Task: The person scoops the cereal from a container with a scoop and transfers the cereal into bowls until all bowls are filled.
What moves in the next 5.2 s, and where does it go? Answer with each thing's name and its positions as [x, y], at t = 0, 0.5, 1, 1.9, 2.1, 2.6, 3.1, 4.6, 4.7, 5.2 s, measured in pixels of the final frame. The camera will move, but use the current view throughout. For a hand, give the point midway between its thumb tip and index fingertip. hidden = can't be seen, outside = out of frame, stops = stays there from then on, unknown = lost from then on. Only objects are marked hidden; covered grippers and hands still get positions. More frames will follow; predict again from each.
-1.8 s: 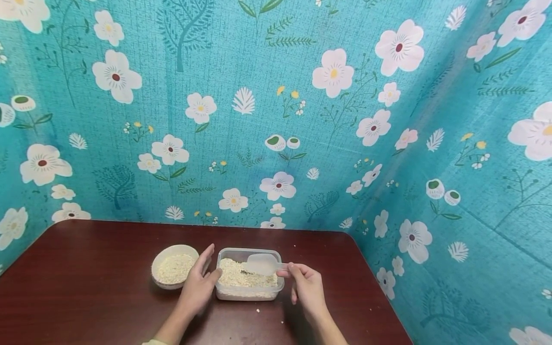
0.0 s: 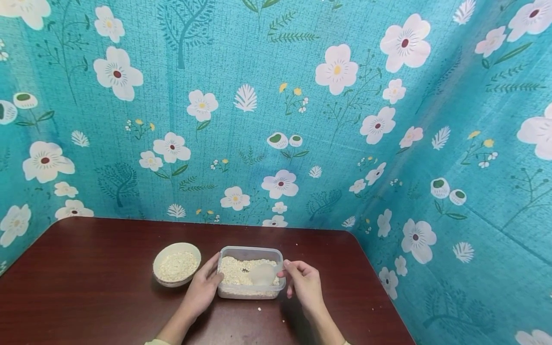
translucent plastic scoop: [267, 273] [263, 275] [255, 276] [246, 276] [245, 276] [244, 276] [245, 277] [249, 274] stops
right hand: [288, 265] [286, 270] [277, 274] [265, 277] [264, 276] [263, 277] [265, 280] [272, 281] [273, 281] [278, 281]

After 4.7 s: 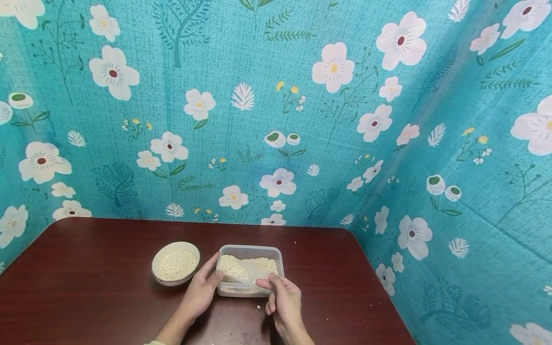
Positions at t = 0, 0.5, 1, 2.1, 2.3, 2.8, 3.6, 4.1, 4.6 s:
translucent plastic scoop: [248, 272] [251, 269] [253, 266] [259, 252] [259, 251] [259, 251] [247, 248] [236, 248] [223, 246]
left hand: [225, 261] [224, 262] [224, 261] [223, 249] [223, 248] [221, 247] [207, 246] [195, 246] [181, 245]
right hand: [271, 279] [276, 278] [281, 275] [288, 260] [288, 258] [288, 258] [277, 253] [266, 252] [254, 249]

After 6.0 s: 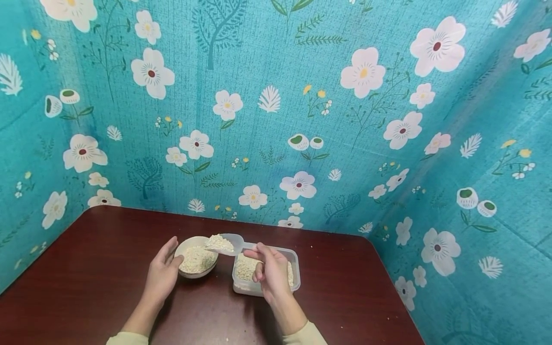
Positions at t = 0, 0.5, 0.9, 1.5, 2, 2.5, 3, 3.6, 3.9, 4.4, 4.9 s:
translucent plastic scoop: [231, 244] [227, 247] [222, 248] [212, 249] [210, 248] [209, 248] [213, 250] [244, 250] [257, 249] [281, 257] [288, 264]
left hand: [181, 246] [179, 250] [179, 252] [179, 254] [178, 253] [176, 248] [182, 244] [198, 243] [215, 245] [237, 249] [241, 253]
right hand: [259, 247] [253, 248] [248, 247] [234, 246] [226, 245] [222, 253] [228, 256] [266, 253] [283, 255] [304, 260] [307, 261]

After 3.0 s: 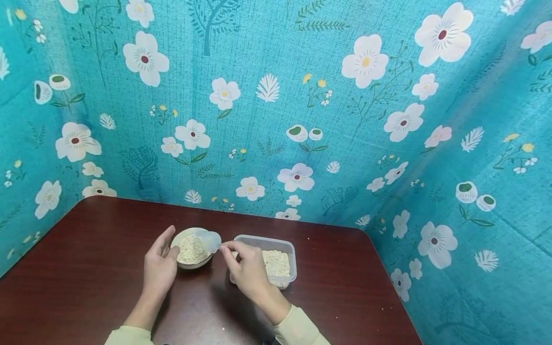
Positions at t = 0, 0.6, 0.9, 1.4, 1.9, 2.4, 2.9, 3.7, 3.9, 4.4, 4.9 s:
translucent plastic scoop: [210, 242] [241, 243] [254, 242] [278, 250] [285, 257] [278, 261] [272, 258] [263, 258] [260, 257] [254, 258] [251, 256]
left hand: [178, 236] [195, 236] [212, 237] [235, 242] [238, 245] [237, 248] stops
right hand: [225, 248] [263, 246] [280, 248] [301, 253] [304, 255] [300, 259] [294, 262] [285, 265] [283, 264] [273, 266] [268, 266]

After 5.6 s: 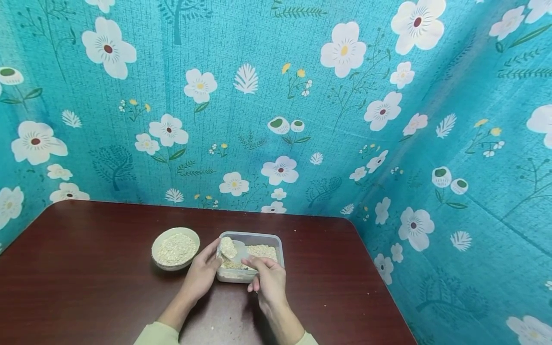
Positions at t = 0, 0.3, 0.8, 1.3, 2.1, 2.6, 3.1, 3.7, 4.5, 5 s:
translucent plastic scoop: [237, 253] [241, 251] [247, 252] [251, 248] [253, 234] [228, 232] [202, 233] [189, 239] [189, 239] [195, 241]
left hand: [224, 248] [224, 248] [223, 247] [222, 241] [205, 227] [173, 226] [153, 231] [153, 240] [156, 248] [156, 248]
right hand: [254, 261] [259, 259] [270, 262] [279, 262] [283, 244] [260, 237] [232, 232] [215, 233] [201, 241] [210, 243]

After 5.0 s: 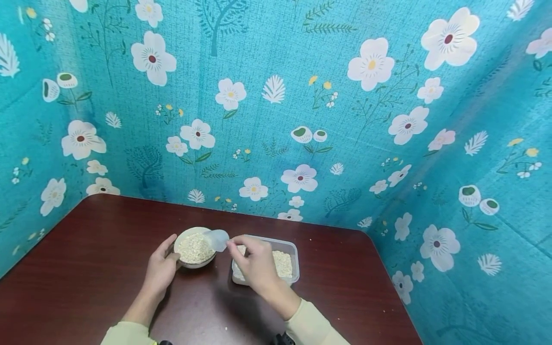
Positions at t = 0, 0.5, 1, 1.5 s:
translucent plastic scoop: [218, 241] [267, 239] [287, 255] [284, 262]
left hand: [179, 245] [180, 238] [191, 233] [193, 235]
right hand: [232, 244] [291, 238] [311, 253] [312, 261]

